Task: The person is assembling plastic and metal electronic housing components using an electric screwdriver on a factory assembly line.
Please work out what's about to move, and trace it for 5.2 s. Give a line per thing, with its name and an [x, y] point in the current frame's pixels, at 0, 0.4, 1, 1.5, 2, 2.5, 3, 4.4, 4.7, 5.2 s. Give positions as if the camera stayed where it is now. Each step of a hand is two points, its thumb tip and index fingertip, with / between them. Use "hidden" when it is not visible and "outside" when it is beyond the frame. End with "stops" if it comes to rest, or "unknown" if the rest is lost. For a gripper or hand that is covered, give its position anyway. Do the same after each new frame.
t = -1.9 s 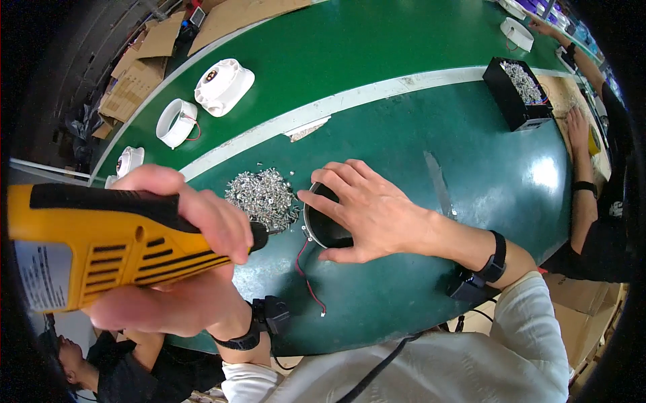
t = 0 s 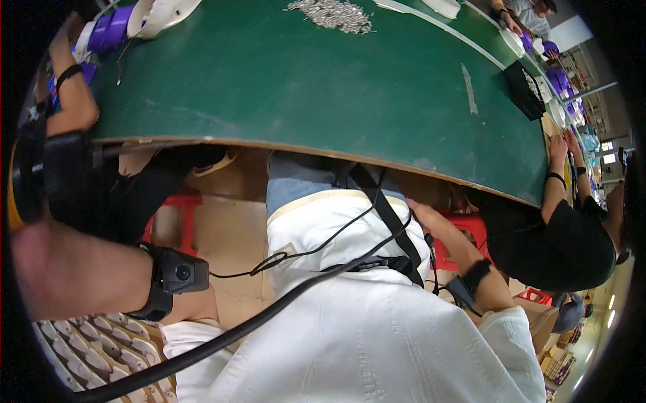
yellow electric screwdriver: hidden [56, 226] [57, 271] [66, 346] hidden outside outside hidden hidden hidden
white plastic ring with wire: [441, 6] [441, 6] [441, 6] [441, 6] [441, 6] [441, 6] [441, 6] outside [432, 27] [388, 46]
right hand: [407, 203]/[401, 211] [402, 154]/[396, 157] [348, 156]/[347, 161] [246, 205]/[254, 181] [126, 253]/[55, 129] [164, 64]/[204, 3] [251, 7]/outside outside [416, 5]/[424, 6] [392, 58]/outside

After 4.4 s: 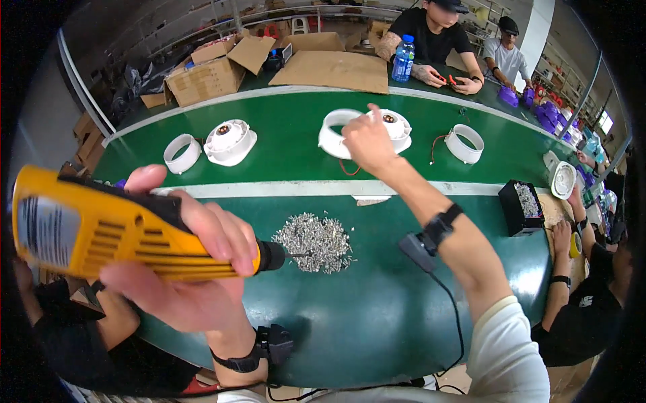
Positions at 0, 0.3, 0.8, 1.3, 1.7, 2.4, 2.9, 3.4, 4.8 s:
yellow electric screwdriver: [136, 232] [179, 232] [316, 257] [383, 259] [396, 256] [383, 220] [432, 249] [454, 247] [383, 216]
white plastic ring with wire: [341, 133] [428, 228] [392, 273] [370, 278] [369, 277] [368, 278] [371, 278] [369, 281] [374, 283]
left hand: [103, 279]/[157, 150] [115, 256]/[201, 152] [265, 326]/[335, 179] [379, 325]/[387, 225] [406, 304]/[386, 218] [379, 260]/[387, 191] [448, 310]/[422, 223] [477, 288]/[437, 228] [357, 265]/[395, 178]
right hand: [354, 141]/[356, 137] [412, 235]/[419, 232] [394, 309]/[389, 249] [371, 304]/[372, 252] [372, 300]/[372, 251] [375, 300]/[374, 251] [377, 302]/[377, 250] [379, 301]/[379, 248] [382, 300]/[385, 246]

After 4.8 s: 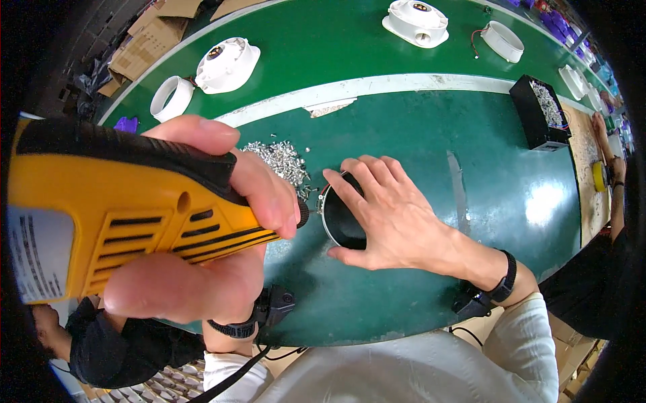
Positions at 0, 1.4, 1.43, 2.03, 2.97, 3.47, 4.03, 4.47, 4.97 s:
yellow electric screwdriver: [136, 207] [78, 241] [65, 248] [55, 261] [57, 275] [141, 237] [153, 234] [166, 232] [193, 209]
white plastic ring with wire: [351, 210] [355, 222] [355, 219] [380, 100] [391, 37] stops
white plastic ring with wire: [172, 99] [172, 99] [172, 99] [172, 99] [173, 96] [188, 33] [430, 126] [371, 156] [327, 201]
left hand: [91, 309]/[210, 96] [50, 290]/[104, 161] [46, 304]/[84, 184] [39, 302]/[67, 196] [48, 318]/[42, 234] [42, 310]/[41, 220] [41, 312]/[42, 211] [48, 293]/[70, 175] [64, 275]/[110, 147]
right hand: [343, 244]/[339, 172] [354, 255]/[342, 170] [354, 251]/[342, 168] [364, 117]/[350, 51] [201, 98]/[199, 92] [242, 65]/[236, 55] [405, 158]/[416, 90] [349, 198]/[338, 119] [302, 256]/[284, 181]

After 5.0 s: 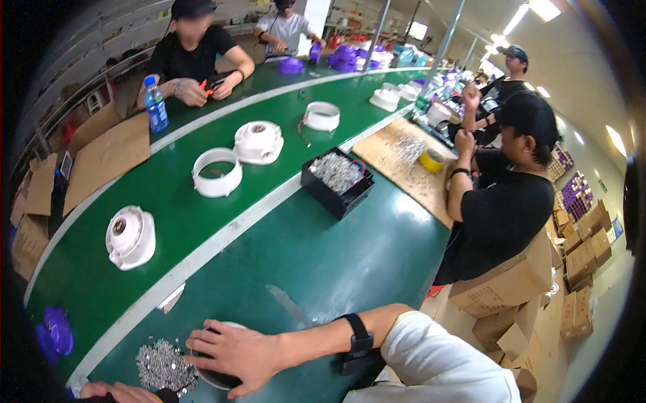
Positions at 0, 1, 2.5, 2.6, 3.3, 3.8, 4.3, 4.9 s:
yellow electric screwdriver: [156, 397] outside outside outside outside outside outside outside
white plastic ring with wire: [222, 357] hidden hidden [209, 373] stops

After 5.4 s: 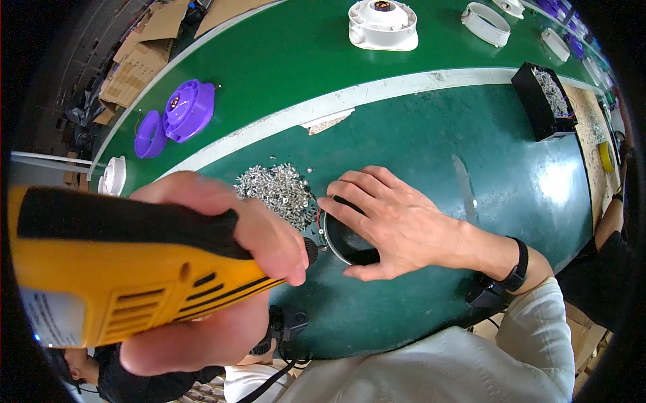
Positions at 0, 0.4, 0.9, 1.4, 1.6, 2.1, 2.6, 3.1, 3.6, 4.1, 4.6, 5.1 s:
yellow electric screwdriver: [146, 264] [136, 270] [140, 262] [137, 260] [125, 264] [75, 343] [82, 360] [89, 348] [86, 367] [94, 359] [105, 342] [153, 305]
white plastic ring with wire: [354, 230] [355, 229] [354, 230] [355, 228] [354, 229] [380, 151] [371, 16] stops
purple plastic ring with wire: [150, 134] [150, 134] [150, 134] [150, 134] [150, 134] [150, 134] [150, 134] [147, 123] [144, 101] [400, 170] [382, 176] [392, 131]
left hand: [114, 364]/[188, 167] [114, 372]/[179, 171] [125, 364]/[205, 166] [120, 357]/[202, 178] [115, 360]/[197, 176] unknown

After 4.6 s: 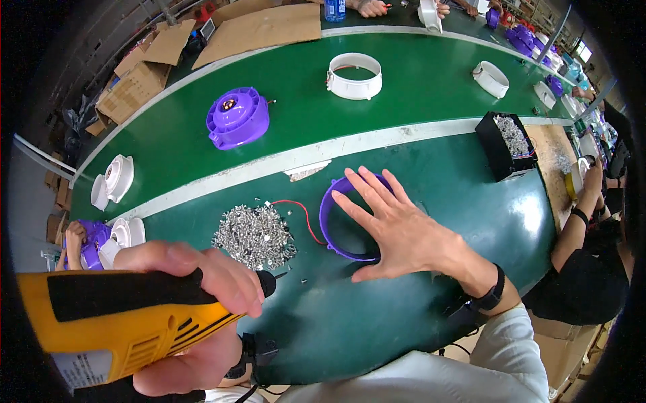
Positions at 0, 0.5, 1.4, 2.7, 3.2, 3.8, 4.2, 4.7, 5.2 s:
yellow electric screwdriver: [131, 322] [179, 297] [125, 313] [168, 264] [192, 260] [208, 228] [177, 239] [224, 233] [229, 242]
purple plastic ring with wire: [357, 218] [368, 180] [358, 242] [338, 269] [338, 268] [340, 266] [338, 268] [337, 267] hidden
left hand: [141, 389]/[173, 242] [106, 371]/[127, 236] [119, 382]/[143, 220] [140, 348]/[198, 184] [150, 353]/[215, 175] [155, 344]/[250, 165] [131, 328]/[212, 154] [164, 354]/[252, 159] [198, 397]/[275, 189]
right hand: [360, 270]/[345, 193] [367, 223]/[372, 210] [345, 280]/[356, 199] [337, 303]/[332, 232] unknown

